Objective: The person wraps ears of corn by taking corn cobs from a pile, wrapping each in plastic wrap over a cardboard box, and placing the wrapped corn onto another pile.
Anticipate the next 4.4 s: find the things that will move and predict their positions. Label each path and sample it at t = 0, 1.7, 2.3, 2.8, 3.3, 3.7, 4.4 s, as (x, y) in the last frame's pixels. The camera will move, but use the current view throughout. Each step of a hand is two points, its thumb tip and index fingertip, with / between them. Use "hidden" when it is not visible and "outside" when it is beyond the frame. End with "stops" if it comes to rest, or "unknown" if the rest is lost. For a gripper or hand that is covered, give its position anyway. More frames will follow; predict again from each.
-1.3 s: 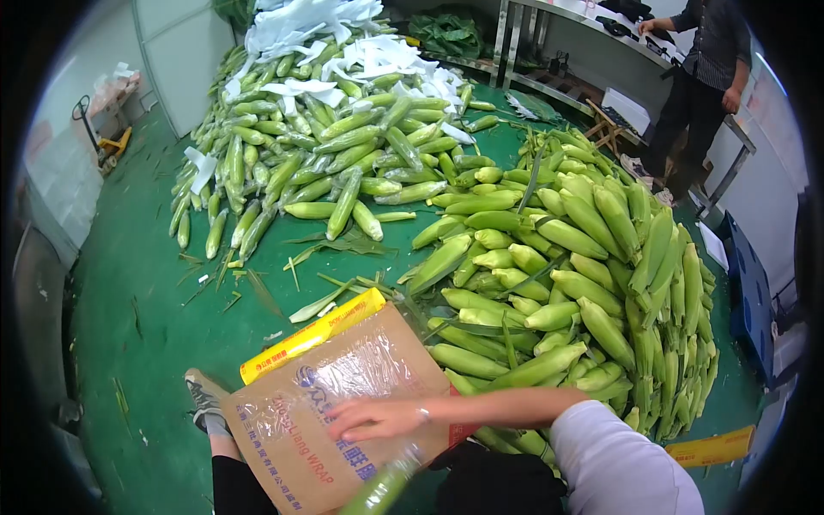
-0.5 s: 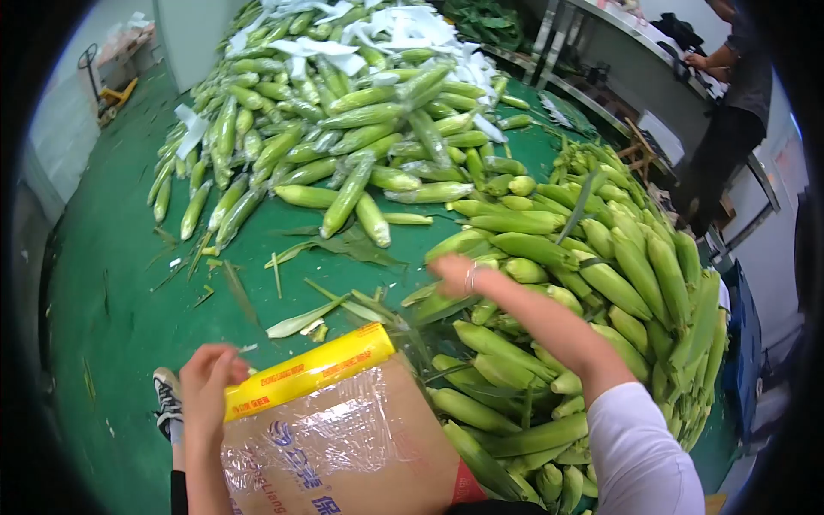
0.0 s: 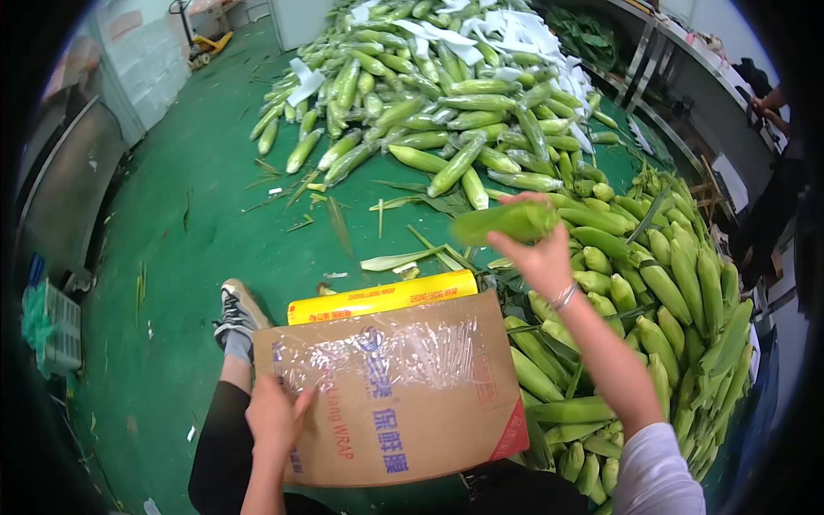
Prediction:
brown cardboard box: (389, 393) (398, 373) (398, 373) (398, 373) (390, 386) stops
green ear of corn: (505, 224) hidden (426, 433) (520, 93) (515, 105) stops
green ear of corn: hidden hidden hidden (628, 290) (603, 198) (358, 355) (373, 350)

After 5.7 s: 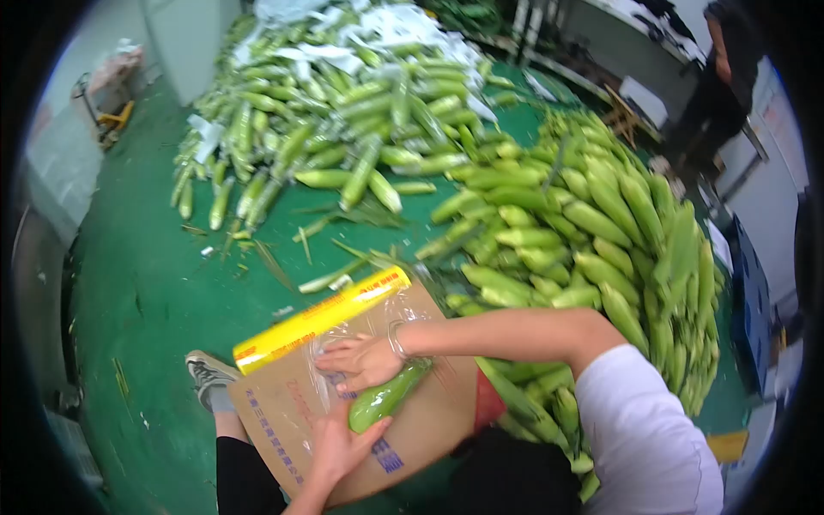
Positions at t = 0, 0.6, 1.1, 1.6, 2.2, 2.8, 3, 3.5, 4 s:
green ear of corn: (388, 394) (370, 431) (404, 144) (428, 158) (456, 176) stops
green ear of corn: hidden (562, 258) (537, 228) (422, 245) (294, 396) (303, 359) (319, 366) (268, 351) (301, 363)
left hand: (382, 421)/(357, 400) (402, 483)/(378, 451) (452, 159)/(437, 162) (264, 389)/(247, 397) (231, 372)/(236, 375) (283, 362)/(282, 349) (315, 380)/(296, 356) (283, 403)/(284, 417) (323, 380)/(286, 354)
right hand: (339, 387)/(323, 362) (420, 377)/(407, 388) (530, 260)/(537, 247) (436, 270)/(434, 235) (325, 403)/(294, 371) (335, 373)/(297, 342) (354, 368)/(332, 338) (326, 349)/(297, 319) (348, 375)/(332, 344)

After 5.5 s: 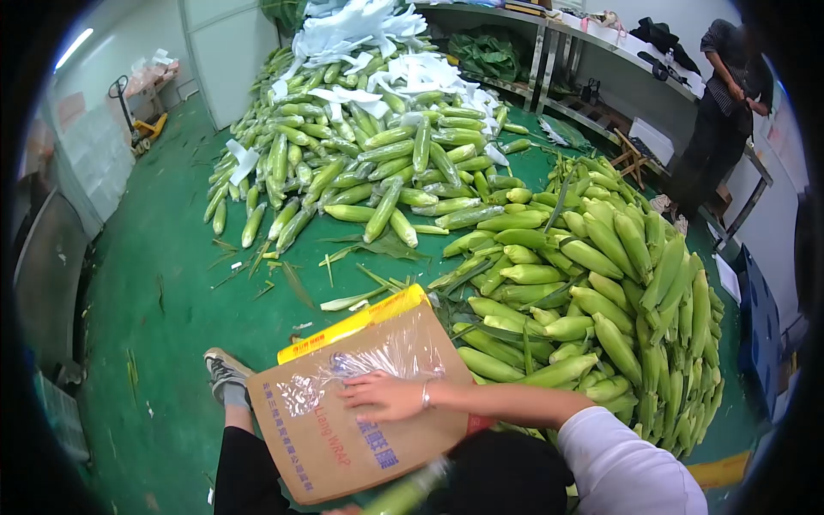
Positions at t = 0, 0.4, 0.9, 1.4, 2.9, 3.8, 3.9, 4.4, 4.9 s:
green ear of corn: (406, 492) (396, 433) (427, 172) hidden hidden hidden hidden hidden hidden
left hand: outside/(370, 514) (338, 491)/(327, 469) (368, 256)/(362, 251) unknown
right hand: (365, 425)/(348, 405) (433, 363)/(422, 371) (413, 188)/(418, 193) unknown

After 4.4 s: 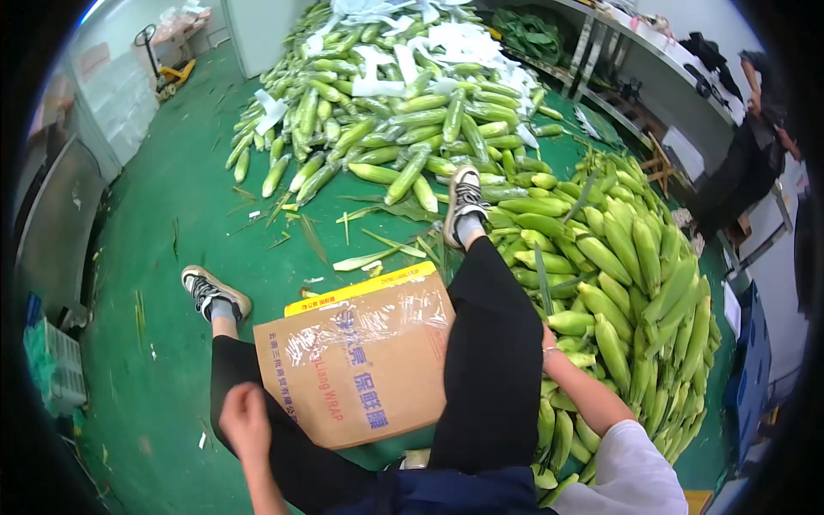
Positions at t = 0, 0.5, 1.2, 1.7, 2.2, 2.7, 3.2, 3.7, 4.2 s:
green ear of corn: hidden (520, 281) (542, 270) (332, 323) (357, 321) (356, 345) (410, 434) (431, 404) (472, 79)
left hand: (252, 398)/(249, 394) (294, 364)/(275, 363) (299, 367)/(280, 368) (282, 356)/(287, 365) (338, 345)/(320, 321) (343, 359)/(318, 326) (391, 452)/(383, 444) (427, 401)/(420, 394) (397, 184)/(391, 176)
right hand: (515, 344)/(514, 329) (517, 309)/(516, 299) (532, 291)/(552, 279) (353, 340)/(324, 311) (410, 323)/(411, 315) (362, 326)/(370, 312) (360, 374)/(343, 339) (454, 373)/(443, 377) (495, 157)/(506, 142)

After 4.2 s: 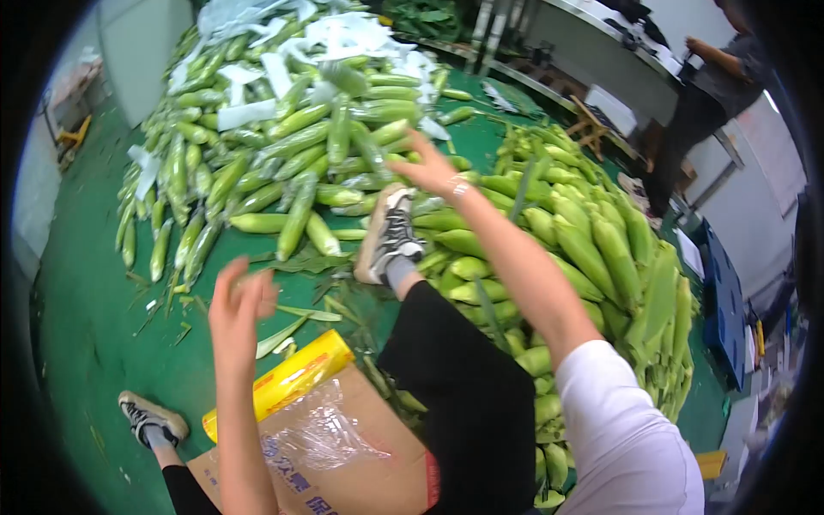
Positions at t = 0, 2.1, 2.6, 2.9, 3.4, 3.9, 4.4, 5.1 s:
green ear of corn: hidden hidden hidden hidden (633, 241) (298, 449) outside (241, 502)

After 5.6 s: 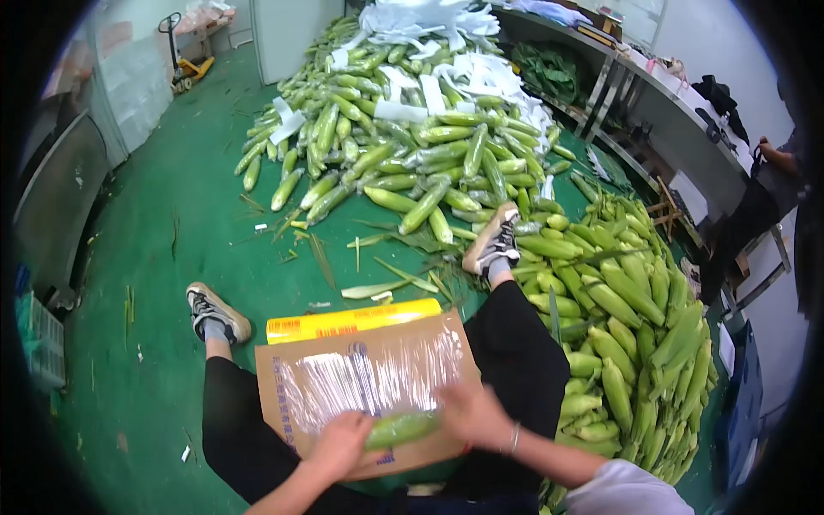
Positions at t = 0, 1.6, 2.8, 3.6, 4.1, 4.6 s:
green ear of corn: (399, 429) (437, 296) (458, 135) stops
green ear of corn: hidden hidden (357, 340) (352, 355) (406, 483) (493, 470)
left hand: (380, 444)/(370, 412) (495, 265)/(491, 278) (349, 353)/(332, 331) (355, 367)/(339, 338) (392, 501)/(380, 499) (494, 473)/(485, 462)
right hand: (441, 398)/(440, 382) (548, 350)/(551, 325) (387, 362)/(384, 330) (336, 336)/(339, 333) (365, 401)/(352, 366) (503, 456)/(499, 460)

